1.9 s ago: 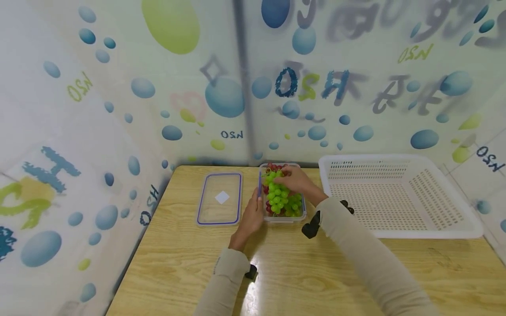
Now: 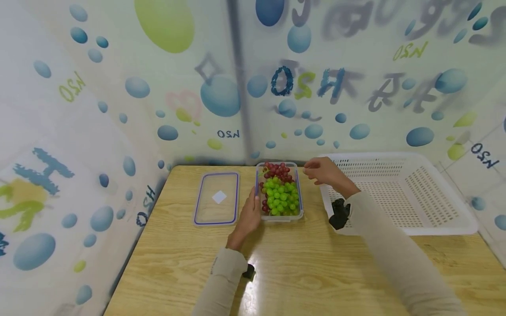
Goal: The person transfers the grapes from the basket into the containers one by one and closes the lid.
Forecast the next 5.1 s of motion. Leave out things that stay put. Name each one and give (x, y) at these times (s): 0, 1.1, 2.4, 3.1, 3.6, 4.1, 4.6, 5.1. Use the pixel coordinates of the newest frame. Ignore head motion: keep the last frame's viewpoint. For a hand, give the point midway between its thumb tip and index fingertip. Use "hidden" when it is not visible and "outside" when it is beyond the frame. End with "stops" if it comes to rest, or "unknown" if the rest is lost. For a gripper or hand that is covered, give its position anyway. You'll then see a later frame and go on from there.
small black grape bunch: (338, 205) (338, 205) (337, 195) (334, 167) (315, 164) (293, 174) (283, 177) (283, 176)
right hand: (300, 169) (329, 202) (332, 189) (333, 158) (313, 155) (289, 163) (278, 170) (279, 172)

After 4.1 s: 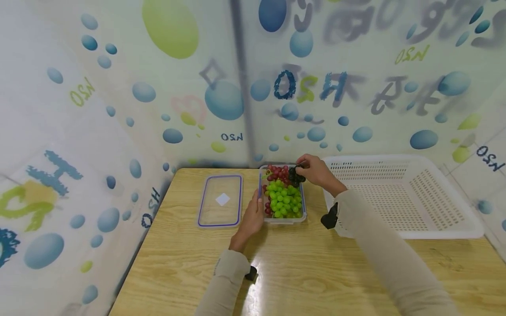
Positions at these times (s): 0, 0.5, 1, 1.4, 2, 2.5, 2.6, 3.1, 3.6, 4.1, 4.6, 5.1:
small black grape bunch: (296, 176) (286, 180) stops
clear lid with blue rim: (221, 200) (221, 200) (221, 200) (221, 200) (221, 200) (221, 200) (221, 200) (222, 201) (222, 201) (222, 202) (222, 210) (221, 212)
left hand: (255, 193) (255, 192) (255, 193) (255, 193) (254, 195) (232, 191) (226, 190) (205, 195) (200, 200) (198, 202) (194, 207) (195, 209)
right hand: (292, 166) (281, 172) (282, 174) (284, 173) (282, 170) (248, 181) (243, 185) (235, 201) (233, 211) (234, 212) (237, 212) (238, 213)

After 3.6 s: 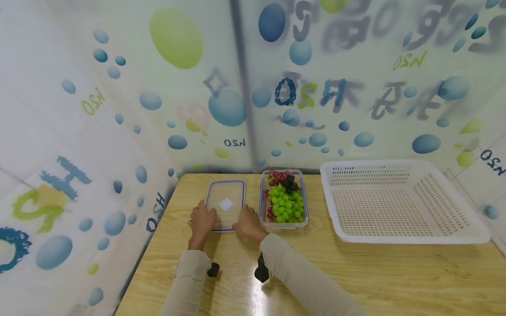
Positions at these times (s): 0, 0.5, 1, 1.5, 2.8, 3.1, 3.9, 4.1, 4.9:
clear lid with blue rim: (225, 205) (225, 207) (225, 214) (224, 216) (222, 203) (231, 194) (250, 177) (255, 171) (266, 161)
left hand: (203, 204) (201, 206) (197, 211) (199, 214) (196, 203) (204, 196) (223, 180) (228, 175) (238, 168)
right hand: (236, 216) (236, 216) (239, 216) (241, 217) (235, 208) (244, 201) (266, 186) (272, 182) (287, 173)

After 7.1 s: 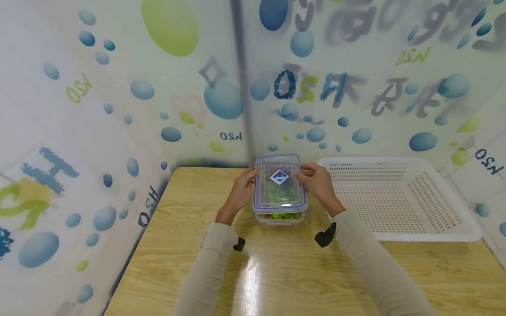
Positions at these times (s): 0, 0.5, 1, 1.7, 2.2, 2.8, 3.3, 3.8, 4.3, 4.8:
clear lid with blue rim: (279, 180) (278, 184) (278, 187) stops
left hand: (251, 174) (256, 174) (256, 177) (258, 178) (259, 180) (258, 182) (250, 182) (256, 184) (257, 186) (252, 181)
right hand: (293, 169) (291, 174) (291, 176) (293, 178) (293, 180) (296, 183) (297, 184) (295, 183) (292, 185) (294, 180)

